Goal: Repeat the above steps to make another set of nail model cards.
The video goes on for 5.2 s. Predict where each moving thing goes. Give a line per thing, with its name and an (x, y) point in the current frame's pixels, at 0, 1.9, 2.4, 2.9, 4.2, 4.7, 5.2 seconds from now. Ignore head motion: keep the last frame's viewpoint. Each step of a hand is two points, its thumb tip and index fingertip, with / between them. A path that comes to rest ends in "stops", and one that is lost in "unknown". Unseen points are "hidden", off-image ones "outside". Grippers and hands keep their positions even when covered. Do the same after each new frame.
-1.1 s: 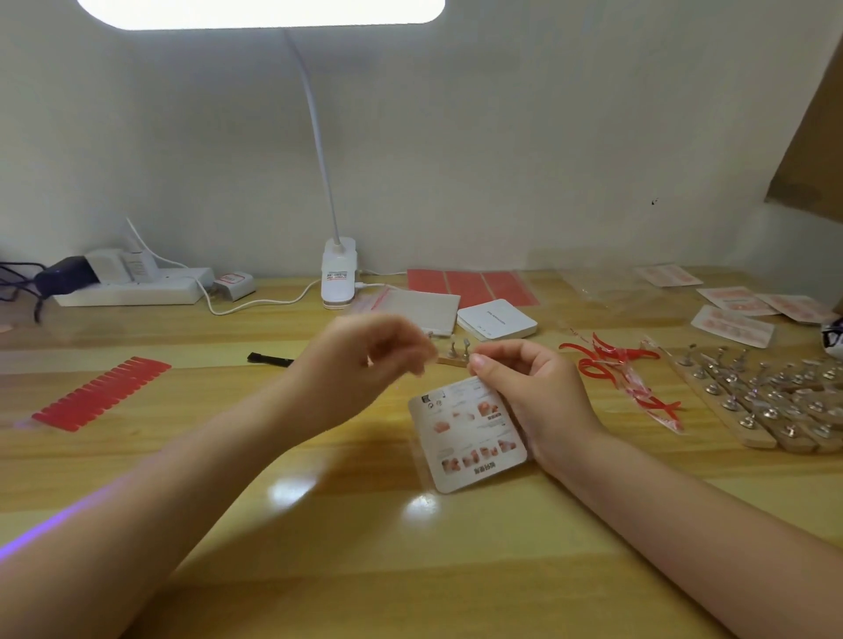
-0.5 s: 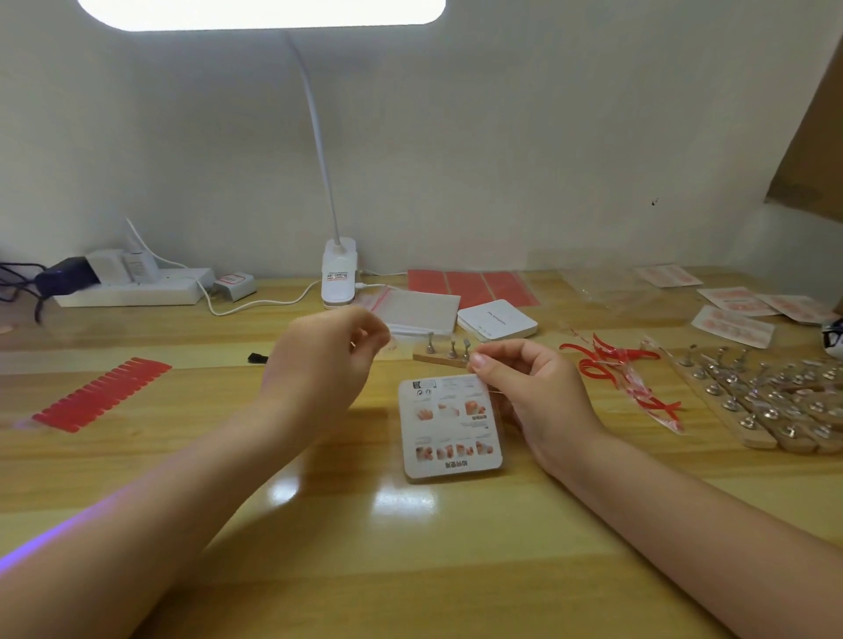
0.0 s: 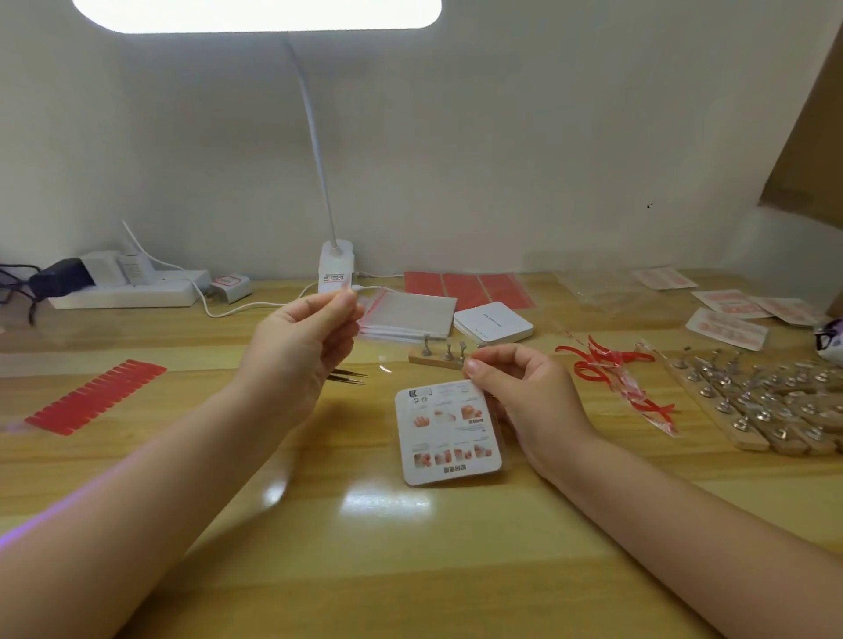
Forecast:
nail card in clear plastic bag: (447, 431) hidden hidden (437, 431) (393, 408) (422, 421) (443, 441)
wooden nail stand with metal pegs: (443, 360) (443, 360) (443, 360) hidden (460, 367) (684, 400) outside
left hand: (352, 294)/(357, 294) (632, 324)/(598, 332) (650, 344)/(626, 327) (451, 274)/(430, 229) (348, 353)/(350, 347) (380, 358)/(381, 349) (402, 378)/(405, 362)

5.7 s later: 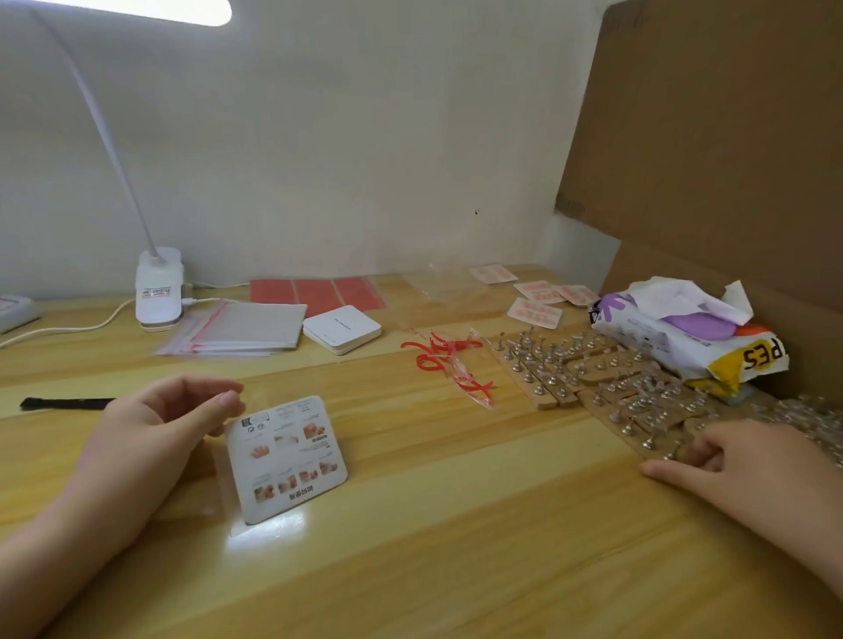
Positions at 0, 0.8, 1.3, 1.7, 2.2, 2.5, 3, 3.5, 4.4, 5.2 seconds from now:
nail card in clear plastic bag: (286, 457) (251, 424) (233, 399) (226, 397) (222, 403) (225, 398) (220, 401) (209, 390) (203, 388) (234, 378)
wooden nail stand with metal pegs: (632, 432) (564, 410) stops
left hand: (231, 399)/(238, 382) (189, 369)/(197, 364) (166, 328)/(180, 322) (169, 337)/(186, 340) (163, 328)/(182, 341) (155, 334)/(180, 334) (143, 339)/(166, 326) (130, 320)/(147, 304) (199, 371)/(177, 281) (171, 348)/(172, 281)
right hand: (629, 464)/(688, 474) (260, 354)/(269, 349) (268, 326)/(276, 328) (271, 330)/(277, 332) (267, 330)/(270, 333) (270, 328)/(264, 317) (281, 331)/(272, 333) (262, 338)/(271, 307) (205, 351)/(242, 285) (258, 337)/(267, 279)

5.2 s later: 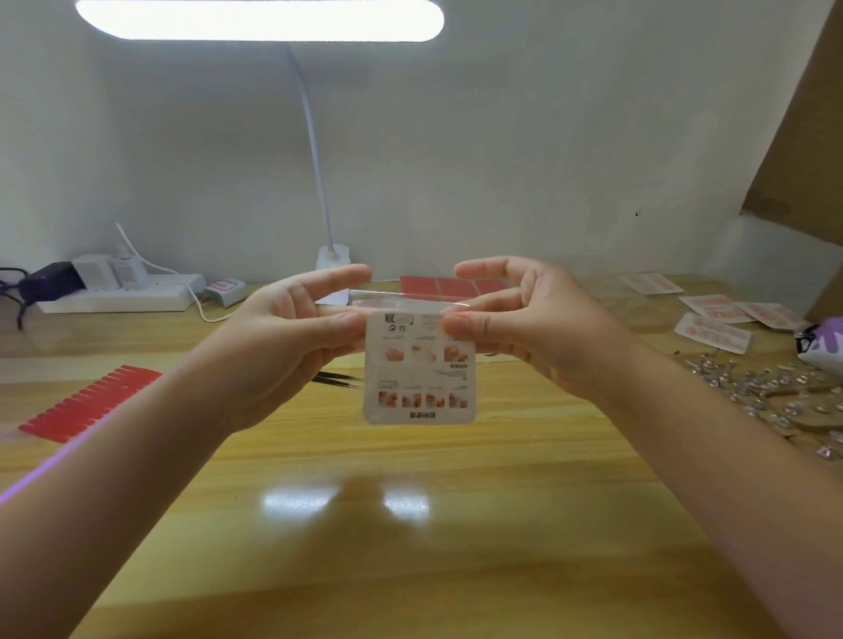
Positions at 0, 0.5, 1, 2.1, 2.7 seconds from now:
nail card in clear plastic bag: (420, 366) (408, 335) (426, 274) (580, 270) (713, 319)
left hand: (378, 332)/(370, 273) (371, 302)/(375, 283) (366, 289)/(357, 269) (414, 360)/(417, 380) (448, 360)/(446, 390)
right hand: (453, 330)/(451, 275) (448, 312)/(467, 270) (460, 310)/(456, 287) (595, 299)/(600, 297) (708, 331)/(747, 326)

